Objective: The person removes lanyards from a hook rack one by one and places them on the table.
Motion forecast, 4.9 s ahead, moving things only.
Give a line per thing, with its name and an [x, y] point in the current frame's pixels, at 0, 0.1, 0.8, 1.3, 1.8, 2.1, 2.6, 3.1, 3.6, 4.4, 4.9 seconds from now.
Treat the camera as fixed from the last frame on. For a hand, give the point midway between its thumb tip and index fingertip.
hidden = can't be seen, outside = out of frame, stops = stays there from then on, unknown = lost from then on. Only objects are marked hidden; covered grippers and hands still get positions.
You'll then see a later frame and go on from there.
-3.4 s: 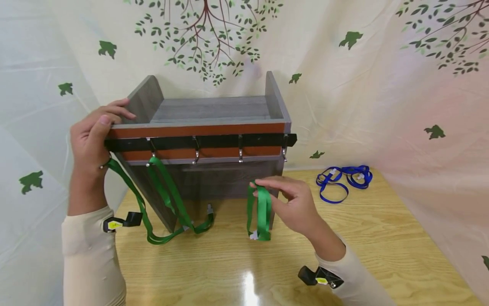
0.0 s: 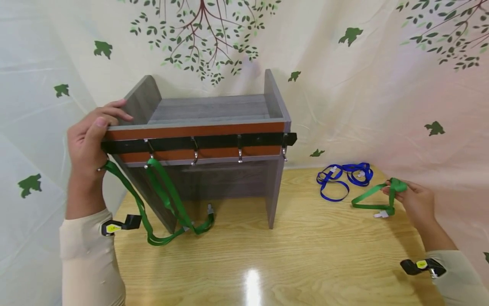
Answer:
green lanyard: [382, 198] [380, 199] [373, 212] [373, 209] [369, 208] [364, 204] [374, 212] stops
right hand: [391, 181] [389, 182] [370, 201] [372, 205] [374, 201] [370, 194] [353, 191] [331, 198] [312, 203] [281, 212] [268, 216]

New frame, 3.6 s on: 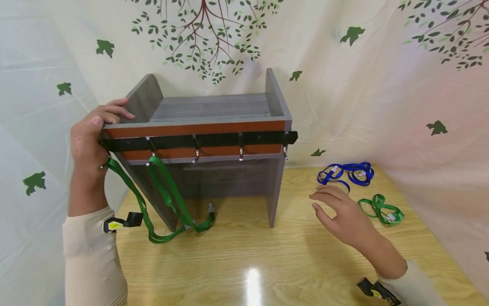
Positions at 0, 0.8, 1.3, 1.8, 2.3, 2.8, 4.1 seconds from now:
right hand: [314, 203] [283, 212] [270, 216] [252, 214] [234, 203] [220, 200] [170, 187]

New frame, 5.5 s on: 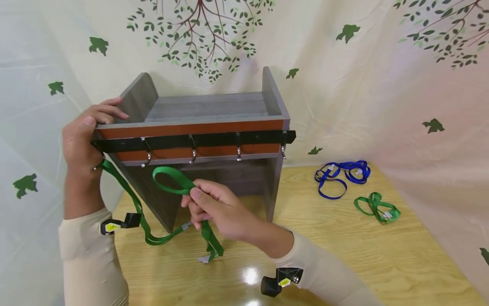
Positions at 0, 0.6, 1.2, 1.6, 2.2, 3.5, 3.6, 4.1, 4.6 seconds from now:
green lanyard: [195, 204] [207, 213] [241, 227] [250, 223] [304, 201] [308, 135] [306, 136] [302, 156] [298, 175]
right hand: [188, 200] [207, 217] [251, 228] [264, 220] [314, 192] [315, 121] [313, 124] [305, 145] [304, 160]

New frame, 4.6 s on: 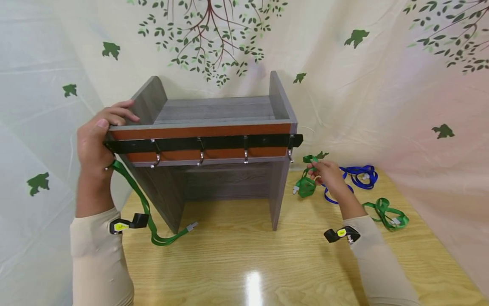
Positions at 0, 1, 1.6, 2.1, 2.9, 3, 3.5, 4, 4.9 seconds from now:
green lanyard: [306, 180] [298, 188] [296, 190] [301, 195] stops
right hand: [310, 164] [307, 190] [305, 188] [300, 183] [296, 203] [294, 209] [281, 217] [260, 224] [202, 223]

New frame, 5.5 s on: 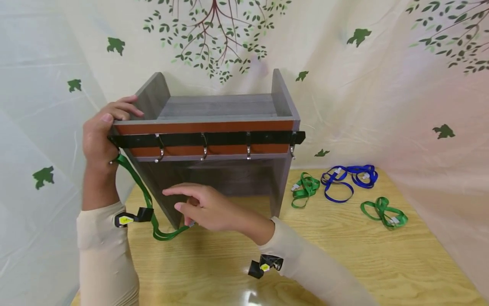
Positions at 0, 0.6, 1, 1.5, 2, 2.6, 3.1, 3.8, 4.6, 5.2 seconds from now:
green lanyard: [149, 202] [149, 202] [148, 208] [155, 207] [159, 197] [132, 174] [150, 185] [202, 207] [239, 197] [291, 172]
right hand: [170, 200] [145, 181] [129, 175] [129, 176] [142, 181] [138, 181] [160, 196] [205, 194] [249, 181] [306, 166]

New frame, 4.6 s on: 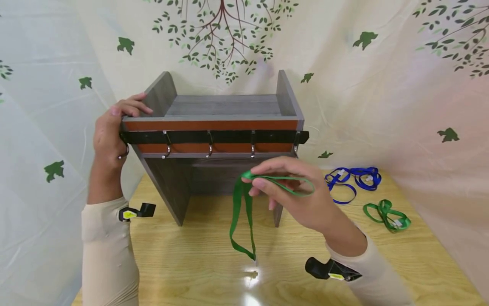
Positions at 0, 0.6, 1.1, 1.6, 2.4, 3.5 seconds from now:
green lanyard: [246, 197] [297, 173] [327, 176] [344, 170] [350, 185] hidden
right hand: [256, 182] [312, 168] [343, 166] [367, 156] [368, 174] unknown

